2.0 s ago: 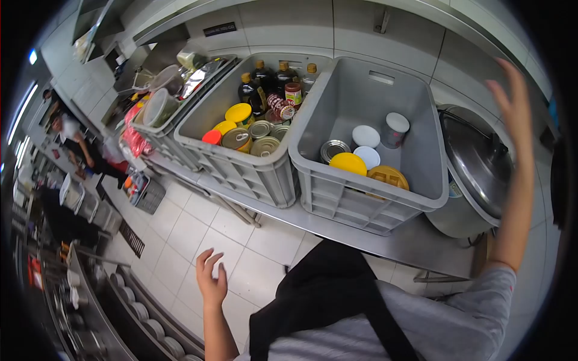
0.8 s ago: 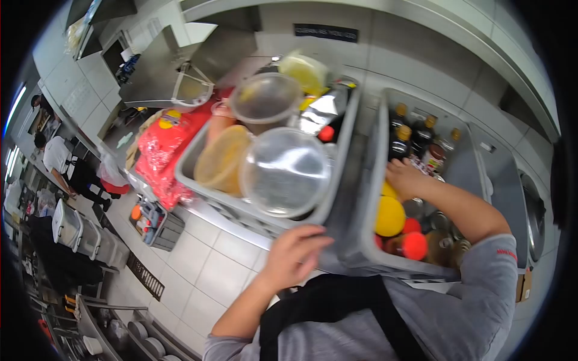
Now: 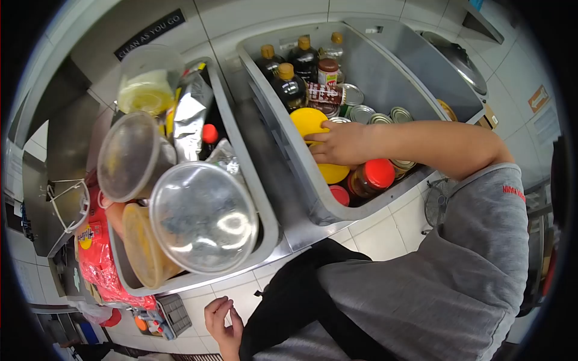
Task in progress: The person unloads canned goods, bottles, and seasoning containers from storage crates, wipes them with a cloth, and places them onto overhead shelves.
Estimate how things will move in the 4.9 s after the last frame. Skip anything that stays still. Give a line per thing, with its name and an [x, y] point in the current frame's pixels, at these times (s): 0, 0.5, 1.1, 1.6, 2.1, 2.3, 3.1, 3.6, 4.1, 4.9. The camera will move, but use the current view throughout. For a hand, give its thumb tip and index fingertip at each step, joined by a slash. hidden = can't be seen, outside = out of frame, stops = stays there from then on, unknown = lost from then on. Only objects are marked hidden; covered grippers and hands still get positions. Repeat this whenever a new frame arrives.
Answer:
yellow seasoning canister: [331, 170] [328, 166] [390, 61] outside hidden hidden outside outside [134, 349] outside
small beige wiping cloth: hidden hidden hidden hidden hidden hidden [89, 312] [103, 270] [113, 340] outside
left hand: [232, 309]/[229, 301] [307, 261]/[315, 245] [385, 153]/[308, 87] [357, 110]/[232, 33] [140, 350]/[34, 260] [82, 350]/[43, 294] outside outside outside/[130, 344] outside/[182, 349]
right hand: [347, 165]/[306, 159] [350, 162]/[304, 158] [415, 95]/[344, 12] [471, 117]/[493, 72] unknown

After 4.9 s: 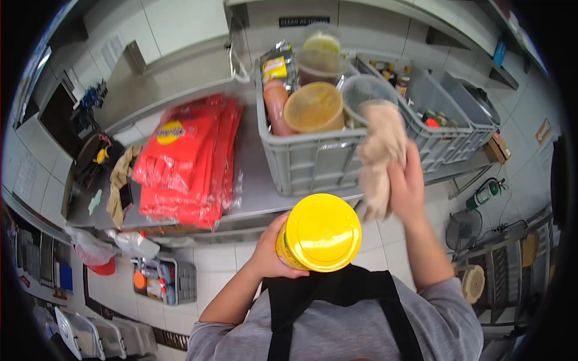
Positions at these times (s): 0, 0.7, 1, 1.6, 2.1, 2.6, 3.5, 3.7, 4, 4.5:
yellow seasoning canister: [401, 105] [401, 105] [401, 105] [401, 105] [401, 105] [390, 107] [425, 35] [379, 54] [282, 66] [200, 34]
small beige wiping cloth: [379, 155] hidden hidden hidden [409, 33] [394, 102] [437, 11] [383, 11] [319, 40] [221, 37]

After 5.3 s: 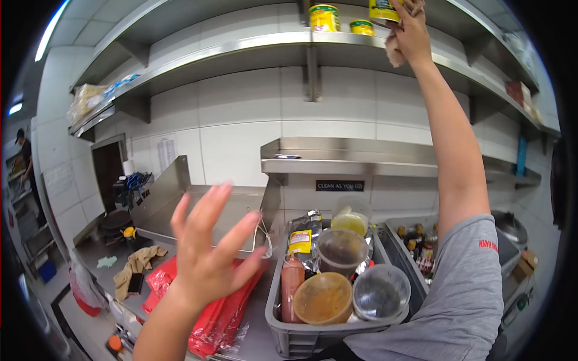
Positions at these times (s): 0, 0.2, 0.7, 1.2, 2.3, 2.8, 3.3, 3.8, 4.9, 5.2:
yellow seasoning canister: [385, 9] [373, 13] hidden hidden hidden hidden hidden hidden [356, 24] [356, 24]
small beige wiping cloth: [397, 43] [386, 45] [403, 138] [458, 296] [487, 268] [491, 265] [491, 263] [479, 247] [530, 234] [534, 207]
green-labeled mushroom can: [430, 286] [430, 286] [430, 286] [430, 286] [430, 286] [443, 289] [442, 263] [466, 243] [528, 220] [519, 203]
left hand: [248, 249]/[242, 209] [192, 286]/[170, 254] [211, 310]/[200, 282] [275, 325]/[276, 309] [454, 279]/[458, 270] [447, 287]/[453, 273] [452, 266]/[453, 246] [476, 253]/[476, 226] [538, 211]/[527, 198] [526, 200]/[519, 195]
right hand: [399, 17]/outside [376, 28]/[373, 11] [400, 105]/[392, 92] [454, 310]/[453, 298] [492, 265]/[488, 260] [493, 265]/[497, 252] [494, 263]/[497, 250] [486, 256]/[482, 246] [530, 221]/[523, 219] [527, 217]/[532, 203]

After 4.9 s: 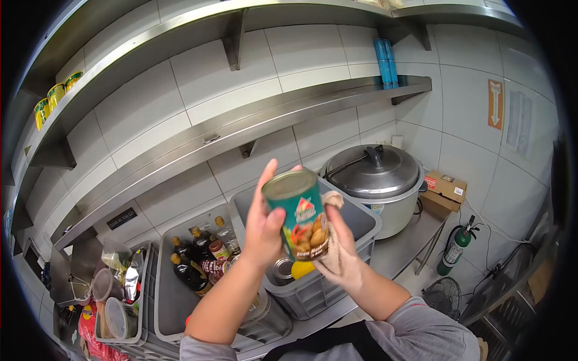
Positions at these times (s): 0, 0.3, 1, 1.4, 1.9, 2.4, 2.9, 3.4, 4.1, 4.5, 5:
small beige wiping cloth: [332, 235] [340, 166] [393, 156] [388, 108] [200, 299] [176, 326] [164, 340] [159, 325] [157, 285] [125, 174] [122, 271]
green-labeled mushroom can: [298, 215] [300, 166] [323, 80] [355, 76] [318, 85] stops
large dark soy sauce bottle: [184, 268] [184, 268] [184, 268] [184, 268] [184, 268] [184, 268] [186, 276] [158, 271] [94, 188] [129, 60] outside
left hand: [282, 209]/[277, 166] [293, 164]/[292, 150] [330, 67]/[298, 69] [370, 88]/[344, 63] [164, 284]/[156, 272] [173, 307]/[170, 299] [172, 302]/[170, 301] [147, 310]/[135, 303] [138, 219]/[100, 192] [116, 47]/[115, 31] [104, 220]/[96, 211]
right hand: [320, 207]/[292, 209] [315, 197]/[319, 162] [395, 166]/[387, 139] [389, 121]/[379, 97] [321, 89]/[308, 67] [229, 179]/[220, 173] [190, 272]/[199, 270] [159, 258]/[163, 260] [196, 262]/[131, 250] [155, 113]/[107, 93] [131, 23]/[112, 8]

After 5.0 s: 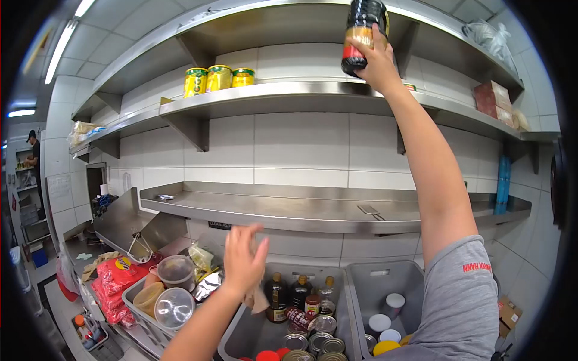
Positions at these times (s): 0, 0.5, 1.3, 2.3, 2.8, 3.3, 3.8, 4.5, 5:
small beige wiping cloth: [256, 296] [250, 316] hidden [233, 316] [237, 316] [262, 328] [282, 238] [259, 307] [253, 325]
large dark soy sauce bottle: [365, 36] [333, 54] hidden hidden hidden hidden hidden [310, 66] [310, 66]
large dark soy sauce bottle: [301, 292] [301, 292] [301, 292] [297, 295] [285, 288] [272, 273] [318, 138] [347, 57] [339, 67]
left hand: [264, 240]/[258, 227] [251, 282]/[246, 277] [253, 289]/[250, 282] [266, 311]/[264, 307] [286, 317]/[272, 284] [289, 301]/[271, 276] [314, 140]/[280, 113] [253, 282]/[243, 268] [259, 294]/[252, 281]
right hand: [357, 69]/[348, 40] [324, 78]/[323, 57] [323, 86]/[327, 77] [295, 282]/[305, 277] [292, 265]/[295, 260] [289, 276]/[294, 241] [326, 178]/[311, 161] [352, 77]/[346, 52] [341, 78]/[346, 65]

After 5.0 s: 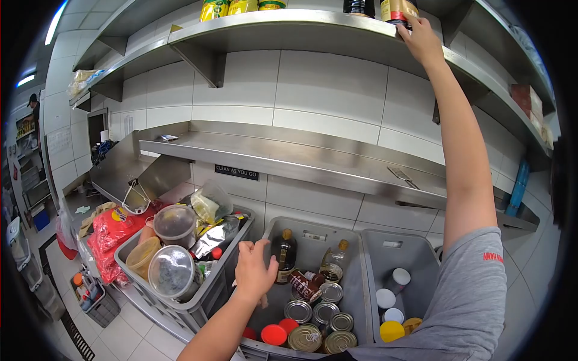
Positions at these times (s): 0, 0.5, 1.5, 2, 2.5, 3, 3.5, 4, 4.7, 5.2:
small beige wiping cloth: [263, 298] hidden hidden [286, 304] [255, 301] [259, 303] [294, 333] stops
brown sauce jar with white lettering: [305, 286] [305, 286] [306, 286] [309, 271] [265, 262] [271, 265] [409, 258] [494, 188] [481, 189] [400, 223]
sauce bottle with lime-green cap: hidden hidden [317, 257] [336, 262] hidden hidden hidden [266, 291] stops

